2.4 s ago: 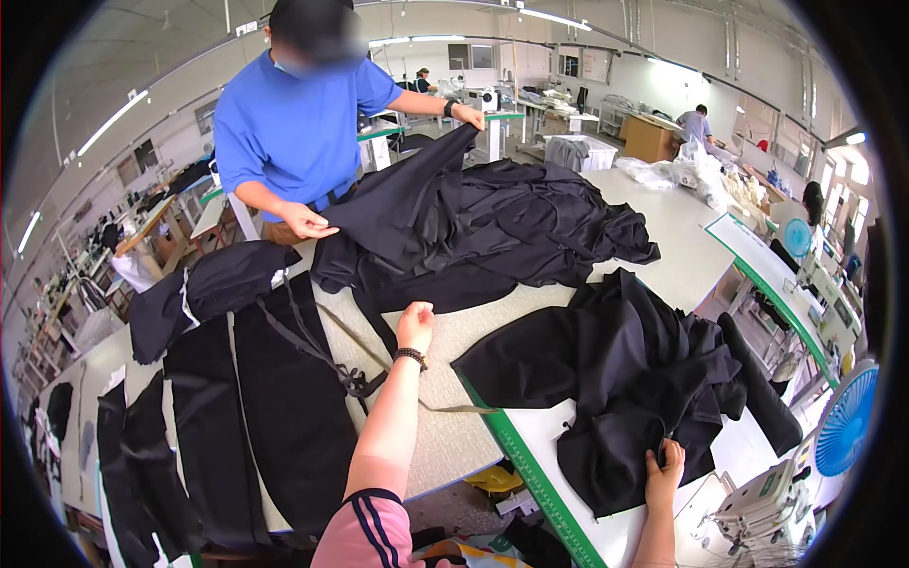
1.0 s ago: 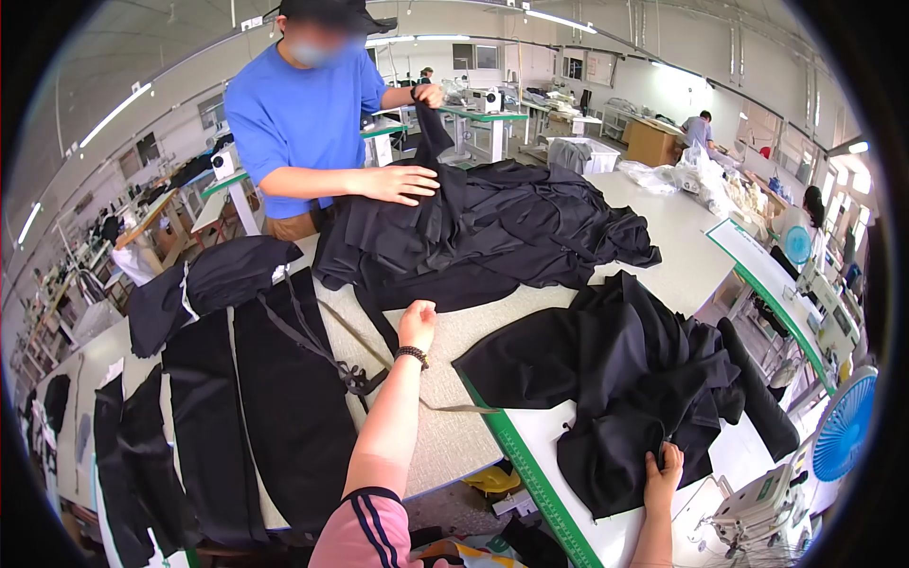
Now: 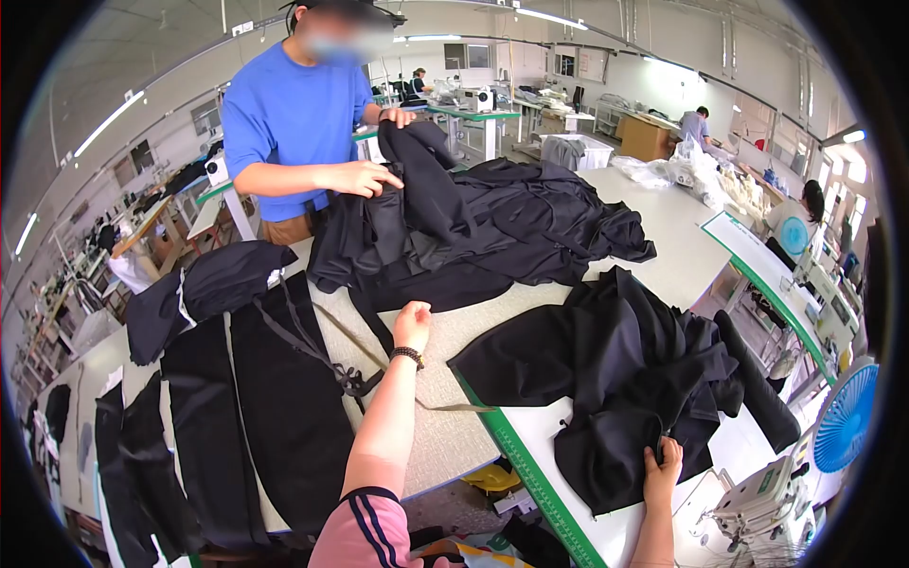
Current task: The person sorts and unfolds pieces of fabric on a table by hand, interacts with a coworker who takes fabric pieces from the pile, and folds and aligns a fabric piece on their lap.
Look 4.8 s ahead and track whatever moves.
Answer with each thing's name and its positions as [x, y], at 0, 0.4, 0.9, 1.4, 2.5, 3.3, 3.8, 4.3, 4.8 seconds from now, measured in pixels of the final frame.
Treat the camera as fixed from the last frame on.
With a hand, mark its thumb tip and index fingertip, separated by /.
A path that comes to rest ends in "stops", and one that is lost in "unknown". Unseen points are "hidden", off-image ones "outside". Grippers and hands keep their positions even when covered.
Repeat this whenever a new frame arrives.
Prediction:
right hand: [648, 453]/[657, 444] [648, 452]/[658, 444] [653, 448]/[658, 443] [658, 445]/[658, 444] [651, 451]/[657, 443] [669, 442]/[663, 443] [659, 443]/[658, 444] [659, 444]/[659, 444] [673, 442]/[666, 449]

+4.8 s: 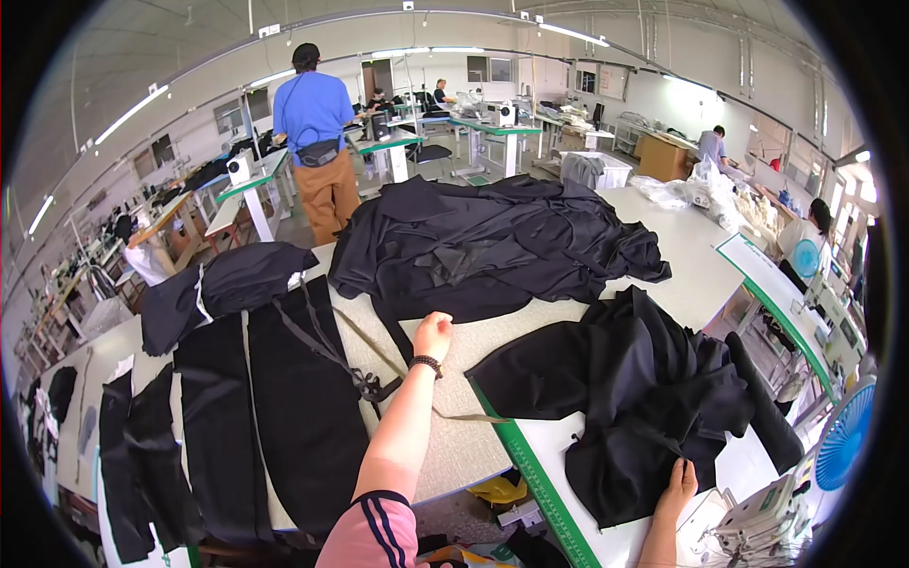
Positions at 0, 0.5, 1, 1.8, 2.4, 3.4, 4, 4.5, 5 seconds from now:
left hand: [446, 321]/[447, 319] [446, 322]/[447, 318] [447, 322]/[448, 319] [441, 315]/[439, 311] [381, 307]/[396, 305] [374, 313]/[395, 305] [404, 279]/[485, 252] unknown

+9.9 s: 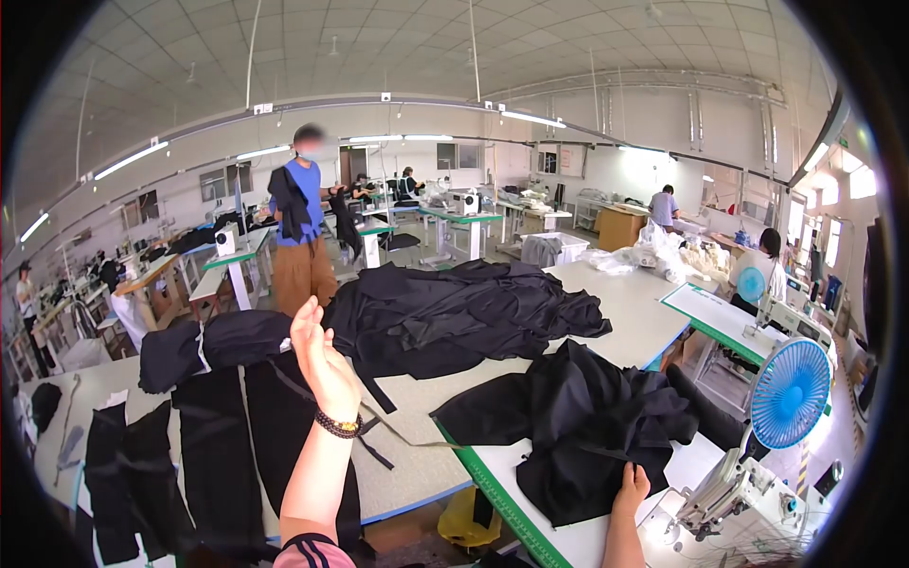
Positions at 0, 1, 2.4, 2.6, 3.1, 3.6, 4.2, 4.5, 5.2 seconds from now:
left hand: [315, 327]/[309, 303] [343, 335]/[351, 328] [441, 400]/[446, 402] [446, 409]/[450, 409] [466, 351]/[451, 332] [530, 508]/[546, 472] [491, 362]/[475, 334] [512, 429]/[513, 403] [553, 526]/[563, 483]

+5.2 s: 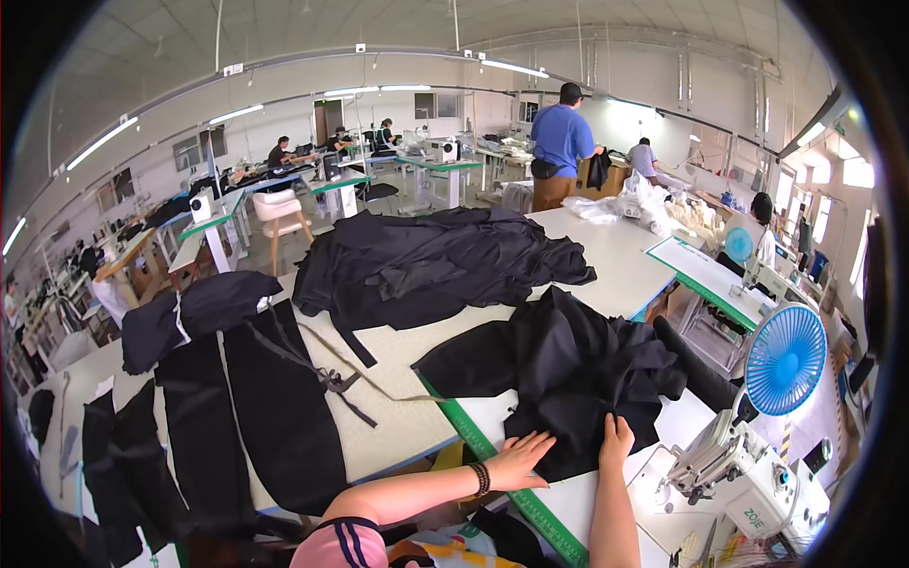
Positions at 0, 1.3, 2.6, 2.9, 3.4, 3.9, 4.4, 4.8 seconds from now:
black fabric garment: [575, 376] [571, 397] [563, 402] [562, 407] [561, 409] [566, 420] [576, 435] [582, 407]
left hand: [543, 483]/[552, 437] [505, 428]/[521, 417] [437, 322]/[423, 276] [423, 346]/[416, 325] [488, 374]/[505, 346] [567, 491]/[585, 485] [561, 436]/[564, 428] [562, 375]/[562, 365]
right hand: [608, 415]/[610, 428] [659, 427]/[653, 419] [600, 456]/[609, 456] [592, 469]/[600, 469] [590, 466]/[599, 461] [581, 509]/[591, 499] [612, 497]/[625, 495] [644, 434]/[653, 431]

